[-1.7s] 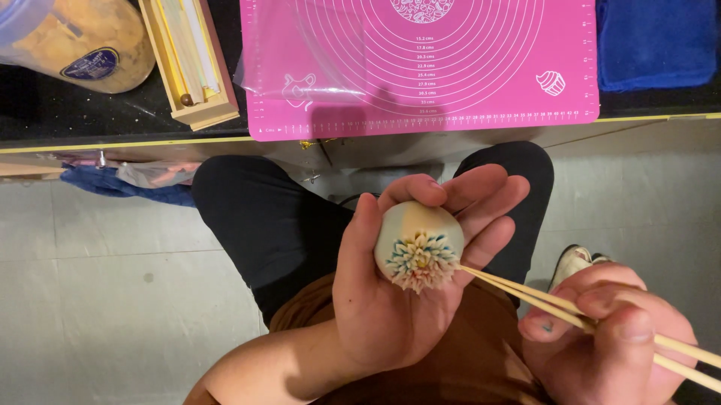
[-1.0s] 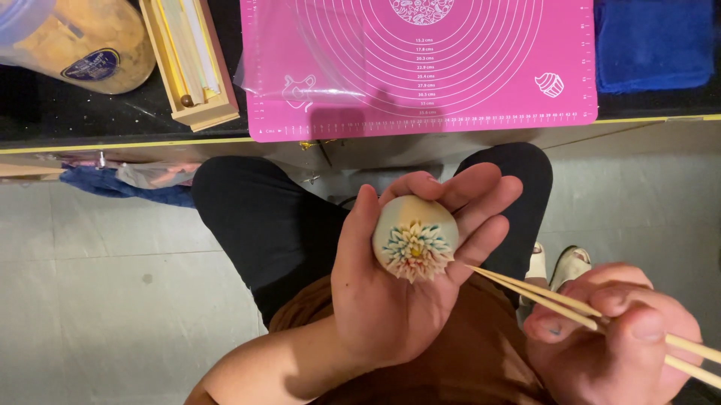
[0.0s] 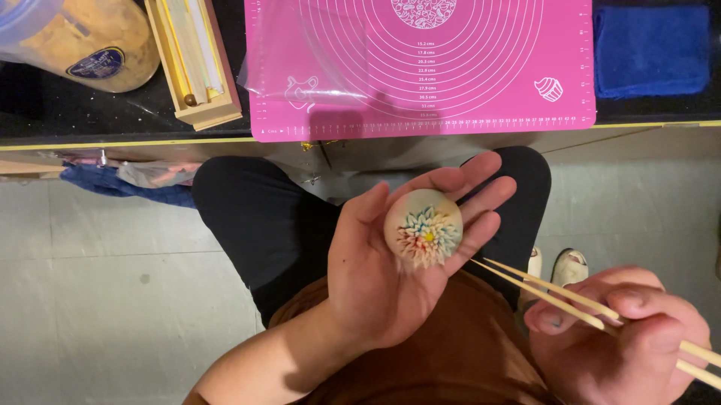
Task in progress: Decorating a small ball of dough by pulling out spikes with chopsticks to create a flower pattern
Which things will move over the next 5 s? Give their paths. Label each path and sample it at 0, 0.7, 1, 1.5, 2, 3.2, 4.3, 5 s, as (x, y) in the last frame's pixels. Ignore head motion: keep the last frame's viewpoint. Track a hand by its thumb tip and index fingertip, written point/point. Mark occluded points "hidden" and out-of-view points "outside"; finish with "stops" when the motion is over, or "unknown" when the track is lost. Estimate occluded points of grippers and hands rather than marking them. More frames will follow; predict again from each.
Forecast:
dough ball with flower pattern: (424, 227) (430, 233) (430, 235) (426, 236) (426, 220) (426, 211) stops
pair of wooden chopsticks: (611, 321) (591, 337) (598, 335) (652, 229) (533, 196) stops
left hand: (391, 186)/(461, 180) (392, 183)/(457, 184) (394, 185)/(460, 189) (391, 186)/(455, 192) (397, 173)/(453, 175) stops
right hand: (614, 300)/(618, 307) (629, 348)/(624, 337) (612, 322)/(624, 330) (704, 220)/(673, 212) (539, 185)/(532, 184) (531, 180)/(521, 180) stops

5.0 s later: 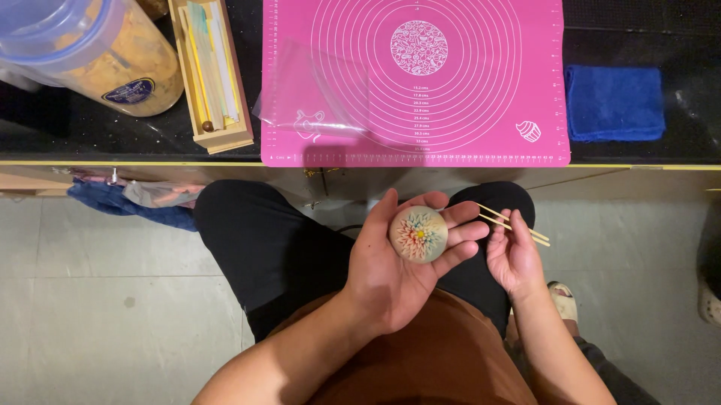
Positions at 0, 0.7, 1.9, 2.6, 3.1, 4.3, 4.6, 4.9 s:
dough ball with flower pattern: (419, 234) (418, 235) (410, 227) (411, 251) (412, 263) stops
pair of wooden chopsticks: (514, 225) (514, 225) (515, 224) (555, 345) (545, 359) (536, 356) stops
left hand: (396, 193)/(445, 202) (397, 194)/(451, 201) (384, 190)/(423, 166) (380, 208)/(430, 195) (380, 216)/(436, 211) stops
right hand: (515, 212)/(507, 211) (514, 212)/(506, 212) (518, 210)/(509, 210) (507, 320)/(588, 345) (537, 359)/(578, 364) (519, 353)/(558, 355) (530, 370)/(557, 351) (512, 352)/(559, 352)

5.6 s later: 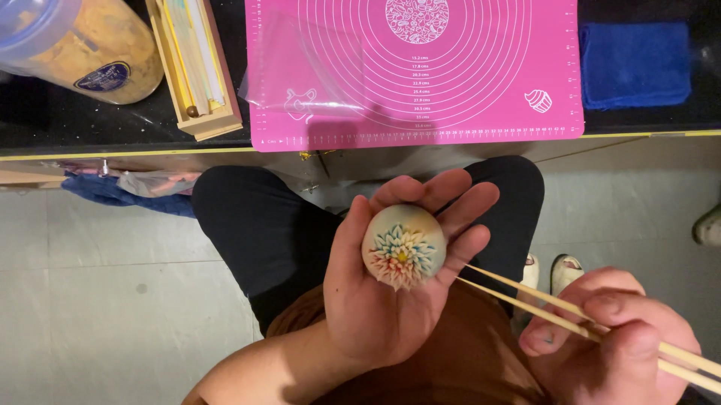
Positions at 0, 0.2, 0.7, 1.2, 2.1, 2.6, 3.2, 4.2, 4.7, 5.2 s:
dough ball with flower pattern: (403, 245) (402, 247) (403, 250) (404, 250) (403, 251) (403, 249) (404, 248) (402, 248) (413, 241) (423, 239)
pair of wooden chopsticks: (597, 328) (582, 329) (576, 333) (575, 327) (561, 298) (563, 299) (570, 308) (577, 312) (597, 310) (599, 328)
left hand: (363, 201)/(417, 191) (360, 207)/(413, 195) (361, 210)/(415, 201) (362, 211)/(413, 203) (359, 213)/(410, 208) (359, 212)/(409, 210) (360, 208)/(407, 207) (357, 210)/(407, 209) (379, 190)/(430, 189) (391, 192)/(454, 183)
right hand: (641, 330)/(599, 320) (618, 337)/(584, 318) (593, 326)/(570, 318) (592, 322)/(556, 309) (583, 282)/(534, 288) (579, 284)/(538, 277) (579, 295)/(540, 286) (586, 299)/(552, 290) (635, 314)/(595, 294) (659, 357)/(614, 321)

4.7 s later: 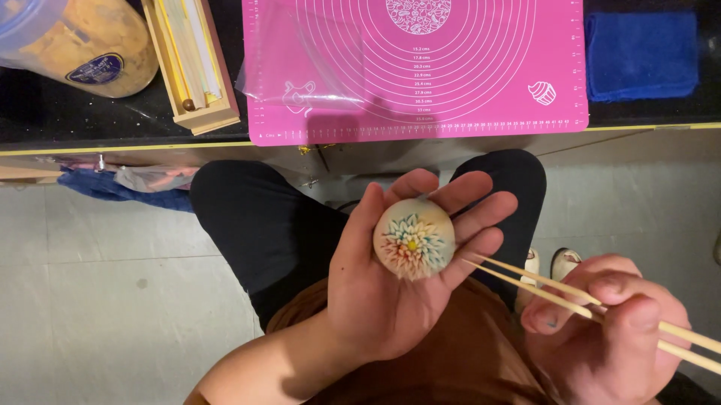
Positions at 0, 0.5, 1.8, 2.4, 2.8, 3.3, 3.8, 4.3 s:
pair of wooden chopsticks: (603, 309) (605, 327) (573, 340) (571, 340) (570, 339) (571, 338) (601, 325) (588, 317)
left hand: (379, 186)/(432, 185) (392, 188)/(456, 179) (394, 190)/(458, 201) (397, 191)/(455, 200) (400, 192)/(455, 201) (398, 193)/(453, 199) (376, 198)/(427, 195) (375, 207)/(426, 209)
right hand: (643, 313)/(601, 293) (667, 357)/(620, 320) (628, 377)/(597, 335) (624, 379)/(590, 329) (626, 376)/(587, 328) (612, 356)/(588, 323) (562, 291)/(633, 316) (604, 304)/(569, 301)

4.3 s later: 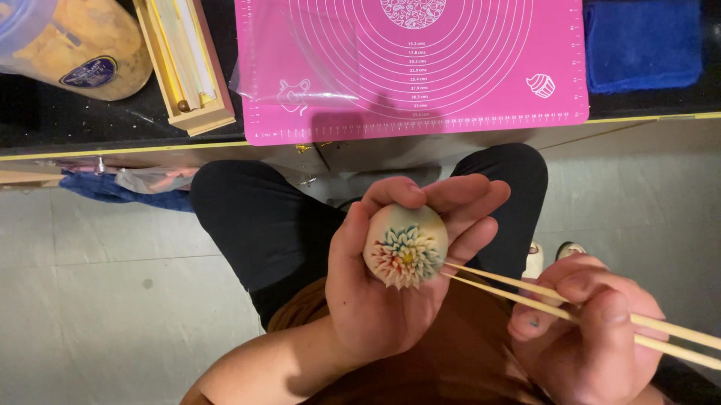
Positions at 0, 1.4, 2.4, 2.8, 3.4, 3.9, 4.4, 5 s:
right hand: (601, 301)/(566, 298) (593, 291)/(553, 281) (599, 296)/(559, 291) (590, 295)/(558, 291) (590, 303)/(554, 297) (599, 306)/(562, 310) (608, 311)/(532, 325) (613, 313)/(576, 314)

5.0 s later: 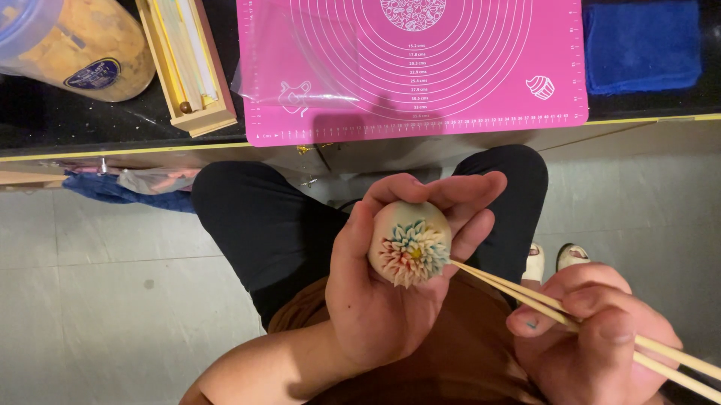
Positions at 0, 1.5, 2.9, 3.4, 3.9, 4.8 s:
dough ball with flower pattern: (410, 243) (421, 225) (425, 248) stops
pair of wooden chopsticks: (590, 325) (631, 113) (564, 351) (559, 348) (556, 345) (554, 343)
left hand: (368, 203)/(418, 201) (382, 172)/(462, 175) (385, 201)/(455, 198) (386, 201)/(454, 198) (386, 201)/(453, 198) (386, 203)/(449, 201)
right hand: (612, 314)/(576, 316) (621, 99)/(622, 92) (577, 318)/(597, 348) (562, 323)/(551, 319) (549, 319)/(541, 313) (537, 313)/(528, 326)

